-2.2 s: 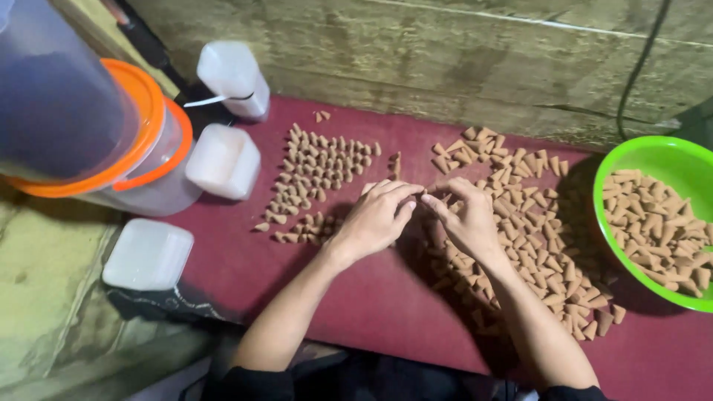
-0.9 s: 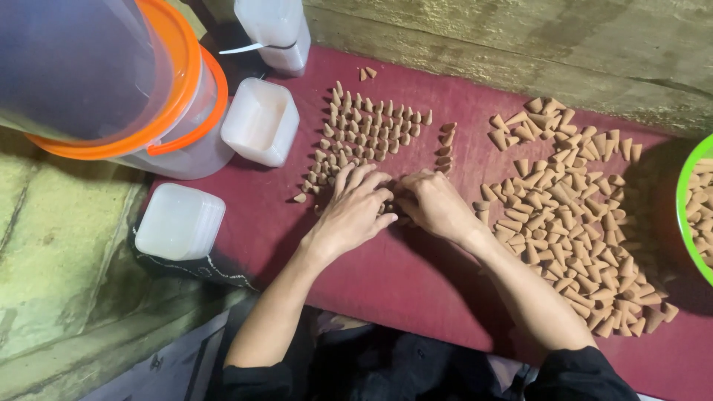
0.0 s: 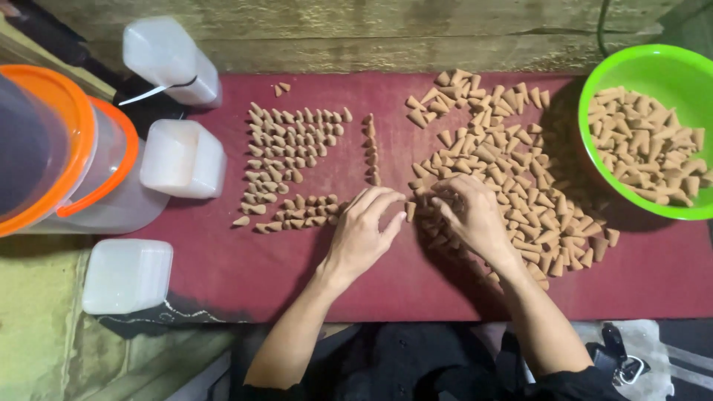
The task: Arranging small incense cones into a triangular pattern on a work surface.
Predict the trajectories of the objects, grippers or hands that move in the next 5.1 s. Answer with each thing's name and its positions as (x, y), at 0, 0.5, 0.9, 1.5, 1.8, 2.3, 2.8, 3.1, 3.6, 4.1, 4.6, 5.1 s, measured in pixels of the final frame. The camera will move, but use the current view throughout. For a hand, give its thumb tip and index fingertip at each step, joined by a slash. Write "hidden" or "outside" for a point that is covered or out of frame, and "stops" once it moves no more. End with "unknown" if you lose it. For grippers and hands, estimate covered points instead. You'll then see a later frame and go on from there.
small tan incense cone: hidden hidden hidden hidden hidden hidden (530, 110) (537, 174) (412, 200) (348, 185) hidden hidden
left hand: (403, 215)/(406, 199) (435, 213)/(434, 189) (451, 212)/(448, 192) (518, 177)/(519, 152) (533, 149)/(530, 130) (514, 104)/(527, 77) (522, 118)/(524, 113) (532, 175)/(539, 164) (406, 200)/(412, 194) (335, 198)/(344, 184) (342, 212)/(343, 195) (335, 211)/(340, 197)
right hand: (433, 204)/(433, 191) (498, 205)/(503, 196) (515, 207)/(521, 198) (541, 173)/(555, 154) (539, 168)/(556, 147) (525, 171)/(541, 148) (530, 170)/(547, 152) (534, 179)/(549, 160) (407, 203)/(408, 192) (354, 191)/(350, 182) (354, 202)/(351, 194) (352, 204)/(351, 196)

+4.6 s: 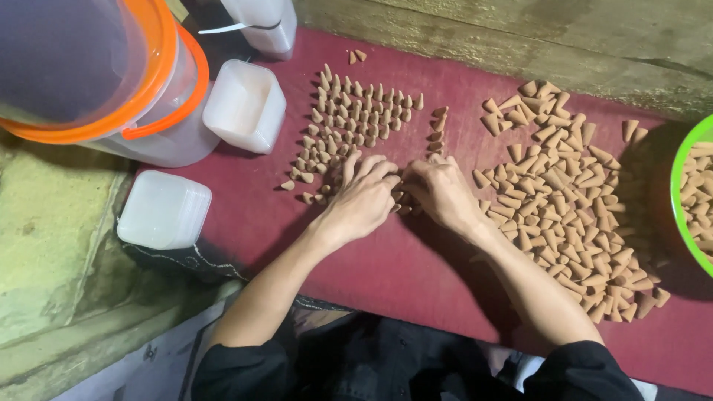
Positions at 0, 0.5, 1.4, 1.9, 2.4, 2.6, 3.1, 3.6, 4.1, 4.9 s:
small tan incense cone: (628, 129) (628, 129) (628, 129) (635, 124) hidden hidden hidden (590, 193) (462, 191) hidden
left hand: (393, 200)/(397, 182) (387, 197)/(394, 184) (485, 176)/(493, 166) (608, 145)/(631, 129) (625, 123)/(643, 122) (617, 127)/(621, 132) (610, 158)/(618, 155) (587, 209)/(598, 194) (444, 208)/(466, 189) (399, 195)/(408, 187)
right hand: (408, 193)/(407, 184) (404, 194)/(405, 186) (536, 170)/(549, 158) (620, 145)/(644, 123) (610, 140)/(627, 126) (609, 140)/(621, 127) (614, 159)/(617, 146) (598, 204)/(607, 190) (464, 200)/(469, 186) (416, 196)/(416, 187)

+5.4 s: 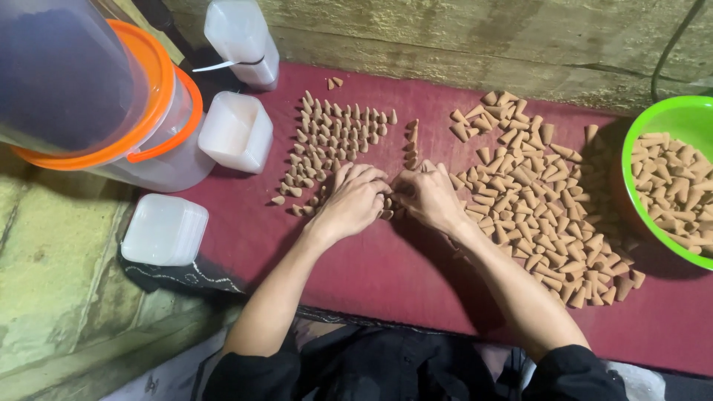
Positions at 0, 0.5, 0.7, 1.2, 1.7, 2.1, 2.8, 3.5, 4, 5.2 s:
small tan incense cone: (590, 133) (590, 133) (590, 133) (590, 133) (590, 133) hidden hidden (441, 181) (400, 190) hidden
left hand: (382, 197)/(388, 195) (377, 197)/(384, 195) (378, 196)/(386, 194) (465, 191)/(471, 184) (563, 160)/(587, 146) (571, 133)/(591, 128) (554, 137)/(561, 136) (431, 193)/(442, 179) (390, 200)/(397, 193) (388, 201)/(390, 201)
right hand: (402, 201)/(399, 191) (397, 201)/(398, 192) (401, 198)/(400, 189) (507, 189)/(515, 178) (566, 170)/(587, 149) (565, 140)/(587, 124) (539, 156)/(548, 143) (437, 186)/(447, 167) (404, 197)/(402, 190) (404, 204)/(404, 195)

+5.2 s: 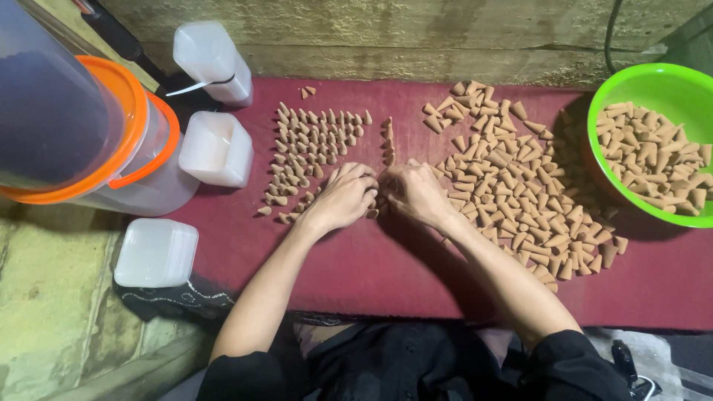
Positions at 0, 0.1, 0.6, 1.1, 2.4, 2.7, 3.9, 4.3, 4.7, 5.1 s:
left hand: (372, 195)/(375, 195) (372, 192)/(373, 198) (378, 188)/(385, 182) (371, 191)/(380, 184) (373, 191)/(378, 185) (390, 178)/(394, 171) (487, 172)/(492, 166) (501, 170)/(507, 159) (504, 171)/(507, 159) (505, 173)/(502, 167)
right hand: (388, 196)/(387, 188) (389, 196)/(385, 186) (401, 195)/(400, 189) (396, 194)/(397, 193) (392, 192)/(388, 183) (412, 189)/(415, 183) (492, 171)/(494, 168) (513, 168)/(510, 164) (515, 169)/(515, 161) (507, 175)/(507, 166)

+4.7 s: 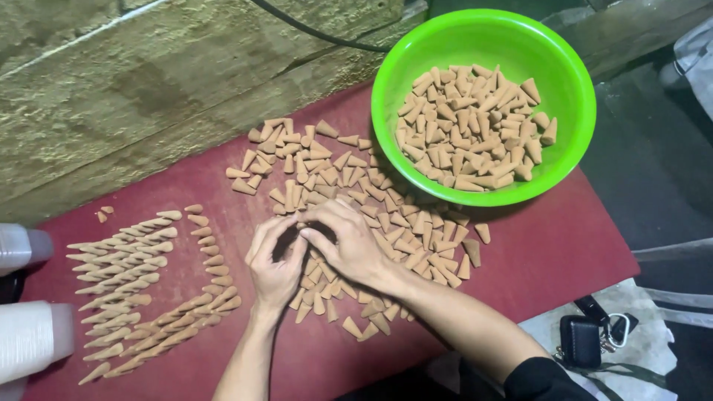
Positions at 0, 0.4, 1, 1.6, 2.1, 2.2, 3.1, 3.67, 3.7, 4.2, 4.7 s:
small tan incense cone: (301, 225) (302, 234) (309, 236) (308, 238) (309, 237) (309, 237) (304, 228) (304, 231) (304, 232) (290, 238) (213, 282)
left hand: (304, 230)/(296, 219) (306, 232)/(297, 228) (306, 231)/(297, 229) (302, 235)/(295, 229) (304, 231)/(299, 229) (305, 230)/(300, 228) (306, 234)/(302, 231) (306, 242)/(300, 231) (306, 243)/(300, 231) (293, 248)/(284, 236) (224, 314)/(207, 281)
right hand: (302, 231)/(299, 221) (300, 239)/(297, 228) (301, 242)/(298, 229) (301, 238)/(298, 226) (301, 235)/(295, 226) (301, 237)/(295, 228) (306, 234)/(299, 224) (304, 236)/(298, 225) (304, 237)/(298, 226) (291, 242)/(288, 229) (214, 286)/(208, 274)

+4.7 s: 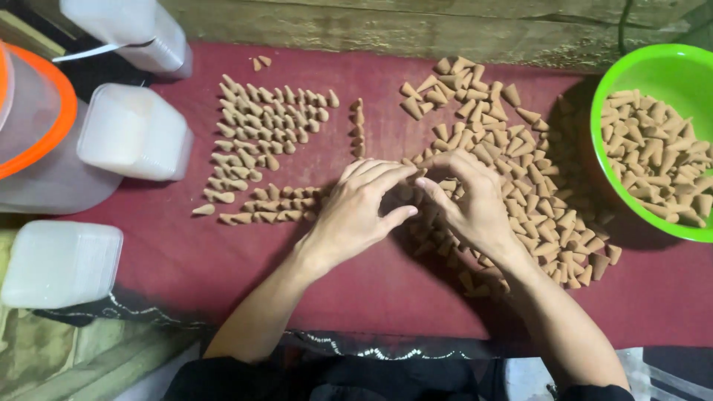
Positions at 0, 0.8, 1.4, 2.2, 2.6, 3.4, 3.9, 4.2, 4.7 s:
small tan incense cone: (419, 175) (287, 169) hidden hidden hidden hidden hidden hidden hidden
left hand: (410, 210)/(416, 172) (237, 189)/(258, 173) (229, 175)/(246, 163) (214, 170)/(231, 159) (209, 167)/(225, 158) (211, 167)/(226, 158) (210, 166)/(225, 157) (210, 167)/(226, 159) (218, 169)/(232, 163)
right hand: (418, 179)/(420, 165) (295, 174)/(288, 163) (276, 184)/(271, 176) (279, 185)/(270, 175) (275, 182)/(269, 177) stops

